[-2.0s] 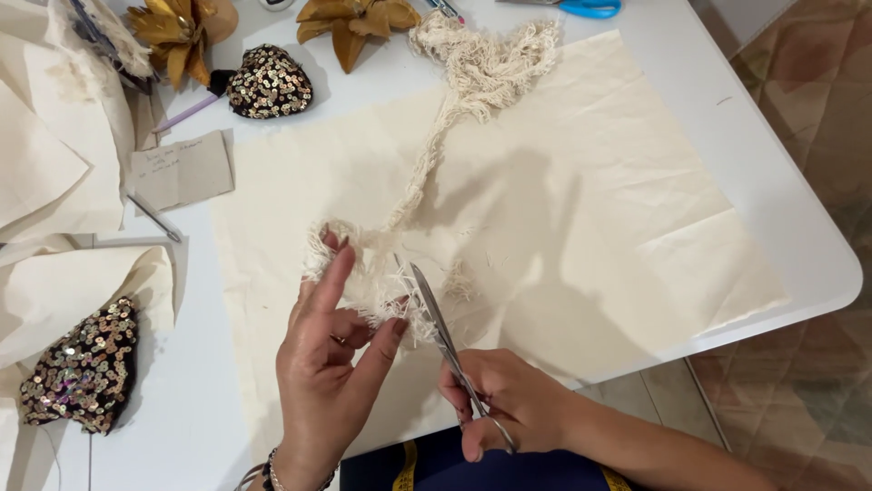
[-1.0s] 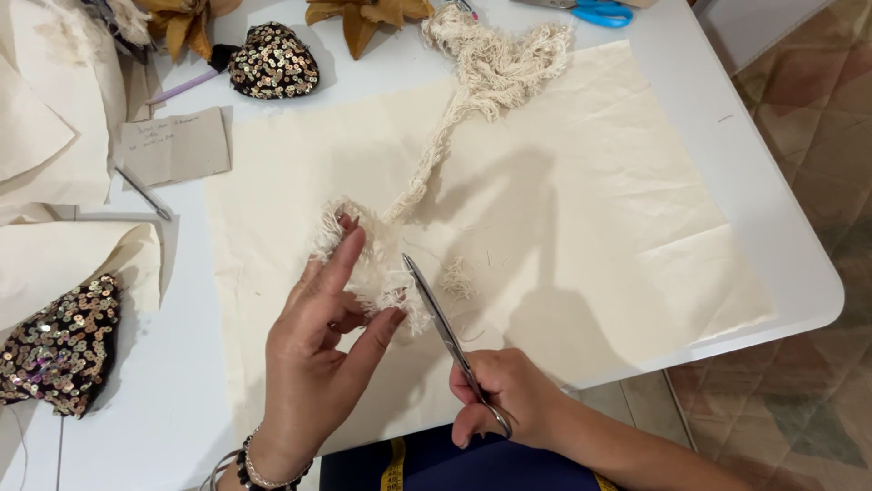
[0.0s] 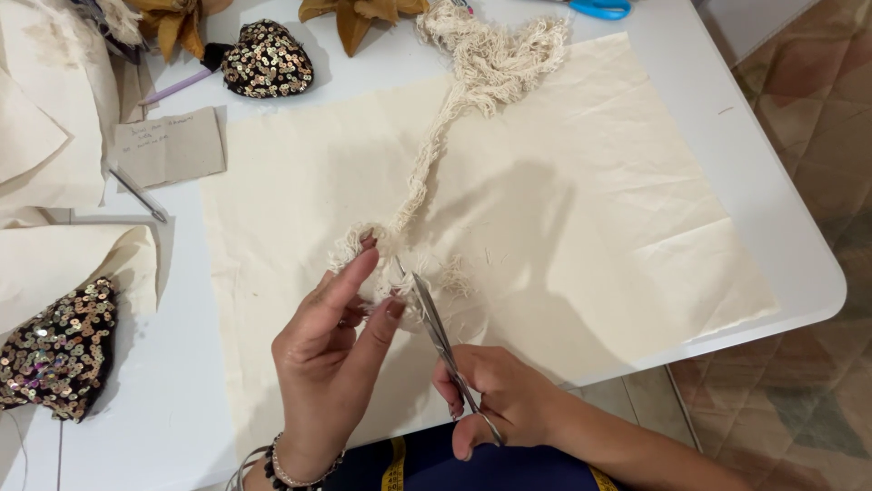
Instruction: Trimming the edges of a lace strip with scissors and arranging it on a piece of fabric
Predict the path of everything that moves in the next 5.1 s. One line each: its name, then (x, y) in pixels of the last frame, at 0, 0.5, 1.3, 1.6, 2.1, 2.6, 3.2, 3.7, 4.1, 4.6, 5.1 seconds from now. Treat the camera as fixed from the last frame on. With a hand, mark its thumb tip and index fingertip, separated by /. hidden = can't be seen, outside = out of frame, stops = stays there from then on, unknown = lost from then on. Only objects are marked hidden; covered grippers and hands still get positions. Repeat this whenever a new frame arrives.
silver metal scissors: (440, 341) (446, 337) (462, 332) (509, 259) (553, 240) (518, 247) (511, 297) (460, 325) (449, 321) (469, 296) (485, 362)
cream fringed lace strip: (410, 205) (410, 209) (404, 205) (407, 204) (409, 208) (407, 210) (418, 198) (436, 200) (424, 197) (423, 206) (373, 185)
left hand: (399, 312)/(369, 254) (406, 311)/(370, 252) (413, 324)/(374, 261) (439, 346)/(406, 282) (423, 351)/(393, 284) (422, 357)/(396, 290) (399, 331)/(366, 259) (417, 312)/(372, 227) (412, 309)/(368, 259) (412, 322)/(372, 269) (370, 277)/(289, 189)
right hand: (454, 449)/(455, 398) (468, 446)/(459, 393) (484, 418)/(464, 390) (465, 331)/(441, 298) (489, 293)/(478, 282) (459, 319)/(457, 319) (520, 368)/(486, 360) (487, 424)/(464, 389) (439, 402)/(475, 392) (460, 382)/(474, 374) (527, 449)/(484, 413)

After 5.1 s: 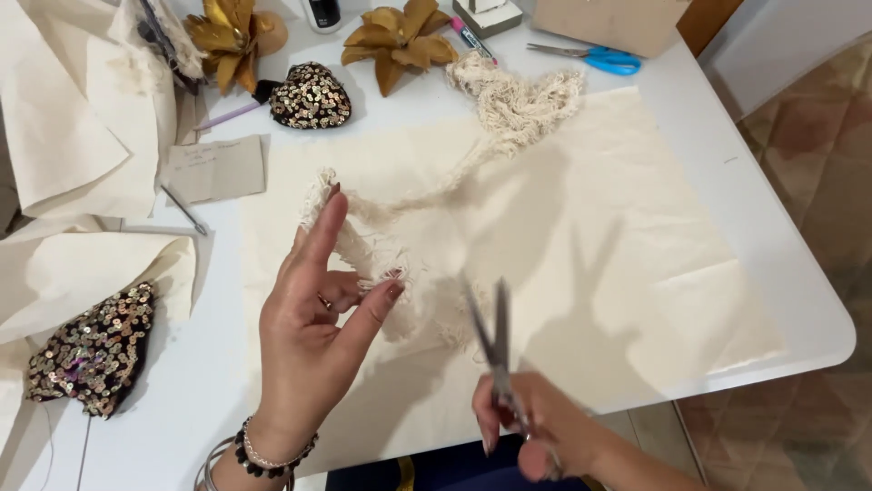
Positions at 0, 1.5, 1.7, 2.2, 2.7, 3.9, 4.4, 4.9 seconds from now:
silver metal scissors: (500, 375) (511, 300) (511, 299) (571, 281) (479, 400) (488, 280) (543, 270) (481, 315)
cream fringed lace strip: (409, 203) (413, 205) (431, 232) (389, 261) (387, 229) (402, 239) (377, 242) (407, 238)
left hand: (399, 286)/(336, 202) (400, 304)/(333, 202) (413, 320)/(333, 202) (397, 360)/(322, 243) (369, 317)/(276, 200) (401, 348)/(325, 221) (397, 377)/(332, 246) (385, 347)/(368, 265)
right hand: (541, 455)/(496, 428) (491, 391)/(461, 329) (433, 361)/(443, 330) (508, 323)/(506, 318) (525, 467)/(496, 465) (436, 371)/(438, 331) (495, 336)/(482, 311) (444, 399)/(460, 391)

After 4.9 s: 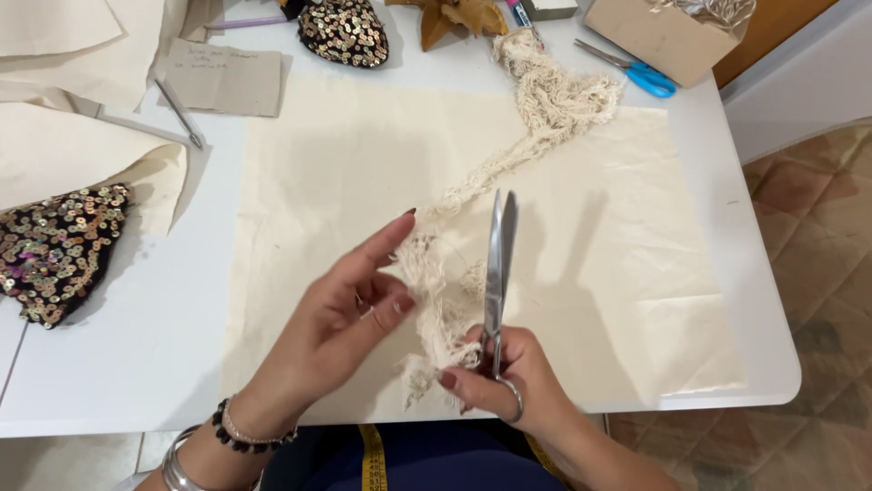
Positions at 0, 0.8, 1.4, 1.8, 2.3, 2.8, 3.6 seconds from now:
silver metal scissors: (495, 300) (596, 274) (536, 277) (517, 268) (570, 272) (539, 258) (575, 255)
cream fringed lace strip: (447, 205) (448, 215) (474, 223) (472, 227) (461, 221) (481, 232) (483, 211)
left hand: (413, 311)/(410, 222) (429, 334)/(416, 256) (437, 338)/(424, 260) (452, 347)/(438, 276) (434, 342)/(406, 262) (449, 359)/(442, 290) (440, 357)/(431, 262)
right hand: (443, 375)/(457, 370) (525, 304)/(517, 302) (472, 331)/(471, 329) (463, 329)/(463, 321) (504, 312)/(499, 305) (475, 310)/(473, 312) (521, 304)/(509, 300)

